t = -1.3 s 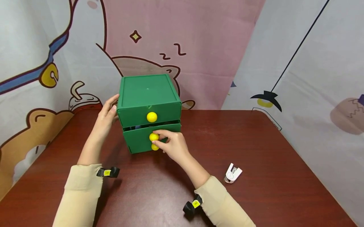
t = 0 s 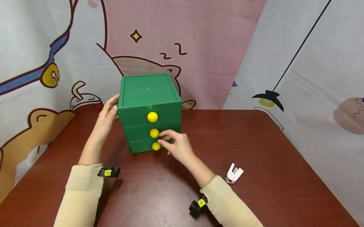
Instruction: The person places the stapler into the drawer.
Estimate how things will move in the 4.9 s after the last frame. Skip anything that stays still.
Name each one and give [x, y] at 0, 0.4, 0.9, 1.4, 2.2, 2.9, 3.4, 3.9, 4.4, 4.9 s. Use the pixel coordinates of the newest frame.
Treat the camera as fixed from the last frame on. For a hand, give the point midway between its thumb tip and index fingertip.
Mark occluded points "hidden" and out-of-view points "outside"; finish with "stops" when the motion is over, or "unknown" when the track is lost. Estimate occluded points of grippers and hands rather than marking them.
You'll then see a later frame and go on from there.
green drawer with yellow knob: [154, 144] [154, 144] [154, 144] [154, 146] [156, 157] [157, 163] stops
right hand: [163, 139] [162, 147] [158, 147] [158, 149] [161, 165] [162, 174] [175, 170] [201, 166] [222, 163] [233, 166]

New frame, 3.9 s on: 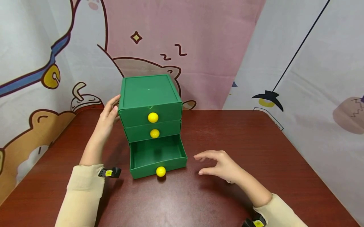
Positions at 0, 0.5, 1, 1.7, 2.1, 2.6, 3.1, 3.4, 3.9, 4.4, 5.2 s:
small white stapler: [234, 174] [234, 174] [234, 174] [234, 174] [233, 173] [231, 169] [224, 161] [219, 157] [207, 153] [193, 149] [172, 148]
right hand: [201, 166] [222, 163] [233, 166] [235, 173] [235, 173] [233, 170] [227, 161] [220, 157] [208, 153] [195, 149] [173, 148]

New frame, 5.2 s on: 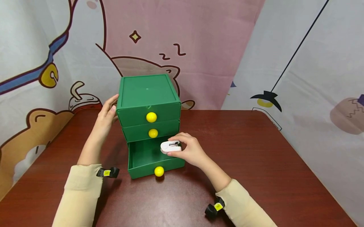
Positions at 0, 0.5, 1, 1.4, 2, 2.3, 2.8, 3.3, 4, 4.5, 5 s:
green drawer with yellow knob: [156, 163] [156, 163] [156, 163] [156, 163] [156, 163] [156, 163] [156, 163] [156, 163] [156, 163] [156, 158] [154, 150]
small white stapler: [171, 148] [163, 149] [161, 150] [162, 152] [165, 155] stops
right hand: [172, 148] [165, 150] [163, 152] [164, 153] [164, 149] [163, 149] [163, 161] [161, 172] [161, 174] [161, 165] [158, 154]

